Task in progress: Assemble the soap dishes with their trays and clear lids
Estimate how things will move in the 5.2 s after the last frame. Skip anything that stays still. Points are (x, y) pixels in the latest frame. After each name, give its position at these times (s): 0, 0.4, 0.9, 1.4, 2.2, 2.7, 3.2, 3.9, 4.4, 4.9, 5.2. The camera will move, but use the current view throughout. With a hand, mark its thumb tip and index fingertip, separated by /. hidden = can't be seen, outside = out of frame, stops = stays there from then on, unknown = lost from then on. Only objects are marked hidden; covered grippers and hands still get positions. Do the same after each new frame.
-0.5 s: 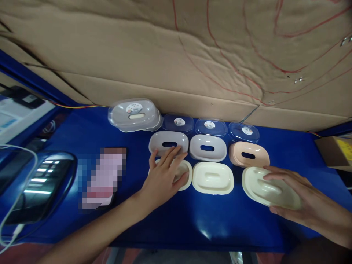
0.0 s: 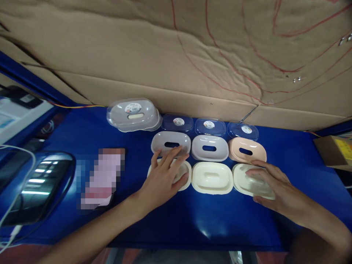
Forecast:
gray slotted soap dish: (171, 144) (171, 145) (168, 146) (176, 168) (173, 173) (170, 175) (172, 175) (175, 172) stops
left hand: (184, 170)/(189, 157) (173, 157)/(177, 146) (172, 157)/(176, 156) (183, 185)/(183, 185) (180, 189)/(191, 163) (170, 187)/(186, 166) (178, 192)/(188, 167) (186, 197)/(191, 165) (184, 190)/(191, 165) (186, 189)/(192, 166) (183, 191)/(192, 167)
right hand: (254, 194)/(246, 176) (245, 180)/(239, 162) (229, 176)/(224, 164) (222, 183)/(216, 172) (222, 182)/(215, 171) (221, 182)/(215, 171) (221, 181)/(215, 170) (200, 161)/(194, 152) (181, 134)/(177, 126) (178, 136)/(174, 118) (181, 138)/(180, 116)

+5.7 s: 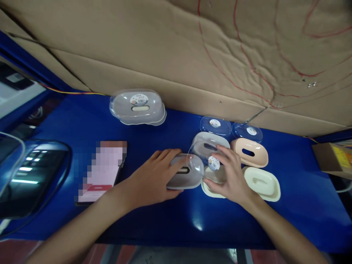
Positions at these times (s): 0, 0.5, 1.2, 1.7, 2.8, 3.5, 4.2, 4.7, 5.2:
cream soap tray: hidden hidden hidden hidden (194, 181) (207, 184) (207, 180) (203, 185) (198, 184)
gray slotted soap dish: (183, 171) (187, 182) (192, 183) (193, 181) (194, 184) (208, 186) (207, 182) (203, 186) (198, 186)
clear lid with sticker: (208, 161) (207, 173) (213, 164) (215, 165) (183, 123) stops
left hand: (178, 184)/(191, 159) (182, 196)/(197, 170) (188, 201)/(205, 179) (179, 196)/(199, 177) (173, 197)/(197, 176) (197, 212)/(193, 147) (189, 165)/(201, 168) (190, 168)/(202, 175) (188, 164)/(205, 173)
right hand: (205, 178)/(213, 155) (207, 187)/(212, 163) (209, 178)/(218, 155) (211, 182)/(220, 155) (197, 169)/(193, 145) (218, 173)/(215, 164) (220, 175)/(214, 161) (214, 183)/(206, 163) (182, 134)/(186, 118)

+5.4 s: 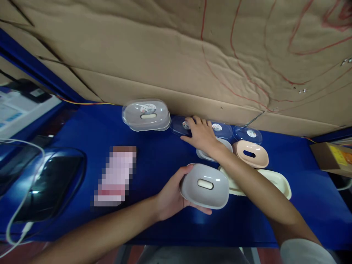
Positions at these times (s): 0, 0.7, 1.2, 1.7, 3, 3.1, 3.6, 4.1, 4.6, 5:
gray slotted soap dish: (205, 186) (206, 186) (205, 184) (206, 183) (203, 182) (204, 182) (214, 187) (212, 182) (215, 182) (215, 182)
clear lid with sticker: (185, 125) (216, 177) (209, 185) (208, 185) (209, 191) (211, 191) (217, 199) (215, 193) (218, 194) (219, 194)
left hand: (194, 166)/(208, 171) (193, 164)/(214, 172) (191, 164)/(206, 168) (189, 163)/(209, 169) (206, 199)/(214, 167) (209, 209)/(216, 170) (209, 224)/(207, 178) (207, 221)/(203, 167) (212, 216)/(204, 175) (212, 217)/(204, 176)
right hand: (181, 137)/(185, 120) (213, 199)/(220, 165) (207, 209)/(213, 173) (207, 208)/(210, 172) (207, 224)/(214, 179) (227, 205)/(227, 161) (241, 188)/(227, 170) (219, 209)/(232, 168) (228, 210)/(236, 159) (229, 210)/(229, 162)

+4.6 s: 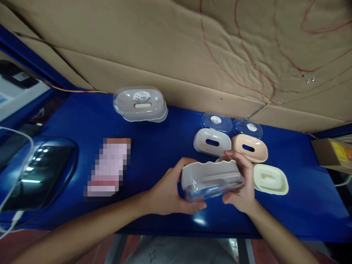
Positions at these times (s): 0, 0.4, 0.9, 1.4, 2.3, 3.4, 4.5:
cream soap tray: hidden hidden (209, 167) (208, 168) (210, 172) (210, 175) hidden
gray slotted soap dish: (211, 175) (211, 176) (210, 166) (208, 166) (211, 172) stops
clear lid with sticker: (214, 188) (214, 187) (212, 176) (209, 175) (212, 182) (213, 184) (215, 185)
left hand: (207, 209)/(200, 168) (206, 211)/(200, 169) (199, 202)/(201, 157) (204, 184)/(201, 158) (189, 157)/(204, 162) (207, 210)/(200, 164) (205, 206)/(198, 167)
right hand: (223, 204)/(234, 153) (224, 204)/(226, 156) (217, 187)/(229, 150) (213, 180)/(223, 149) (217, 189)/(226, 163) (214, 193)/(229, 161) (237, 189)/(229, 152)

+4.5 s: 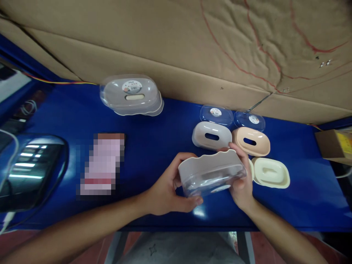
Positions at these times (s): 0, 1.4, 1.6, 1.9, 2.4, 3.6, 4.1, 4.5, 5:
cream soap tray: hidden (175, 120) (178, 115) (186, 117) stops
cream soap tray: (237, 168) (237, 168) (237, 168) (237, 168) (237, 168) (212, 170) (204, 166) (199, 162) (202, 154)
gray slotted soap dish: (211, 168) (174, 120) (178, 115) (186, 117) stops
gray slotted soap dish: (212, 136) (212, 136) (212, 136) (212, 136) (212, 136) (214, 138) (217, 144) (207, 152) (202, 154)
clear lid with sticker: (215, 182) (175, 117) (178, 111) (187, 114) stops
gray soap dish with clear lid: (130, 93) (130, 93) (130, 93) (130, 93) (130, 106) (134, 90) stops
left hand: (204, 204)/(197, 163) (161, 118)/(168, 117) (169, 127)/(169, 119) (178, 138)/(174, 120) (149, 123)/(118, 79) (196, 189)/(207, 169) (190, 176)/(196, 152) (188, 169)/(190, 135) (188, 168)/(194, 141)
right hand: (239, 187)/(229, 147) (215, 167)/(213, 153) (215, 163)/(214, 157) (213, 165)/(213, 165) (211, 165)/(211, 164) (223, 156)/(220, 143) (222, 161)/(221, 156) (216, 169)/(211, 164) (213, 171)/(206, 166)

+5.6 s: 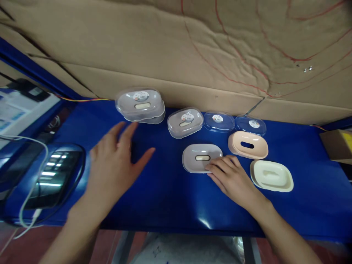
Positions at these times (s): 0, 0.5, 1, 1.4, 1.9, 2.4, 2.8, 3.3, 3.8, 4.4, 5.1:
cream soap tray: (202, 158) (202, 158) (202, 158) (202, 158) (202, 158) (204, 161) (205, 165) (204, 164) hidden hidden hidden
gray slotted soap dish: (202, 158) (202, 158) (202, 158) (202, 158) (202, 158) (204, 161) (205, 165) (204, 164) (204, 167) (202, 167) (201, 167)
clear lid with sticker: (219, 121) (219, 121) (219, 121) (219, 121) (219, 121) (219, 121) (219, 121) (224, 140) (205, 164) (203, 165) (201, 165)
smartphone with lit screen: (120, 169) (126, 169) (164, 179) (159, 196) stops
left hand: (151, 148)/(138, 121) (144, 151)/(125, 132) (178, 163)/(166, 142) (198, 178)/(204, 145) (191, 169)/(189, 144) (195, 175)/(197, 144) (195, 182)/(198, 146) (194, 179)/(196, 140) (194, 183)/(198, 146) (193, 183)/(199, 147) (190, 180)/(199, 147)
right hand: (213, 172)/(205, 169) (214, 172)/(207, 169) (213, 173)/(209, 169) (225, 169)/(221, 161) (236, 154)/(230, 146) (231, 150)/(224, 140) (217, 131)/(218, 108) (222, 156)/(224, 132) (205, 181)/(206, 158) (203, 183)/(201, 158) (202, 180)/(198, 157)

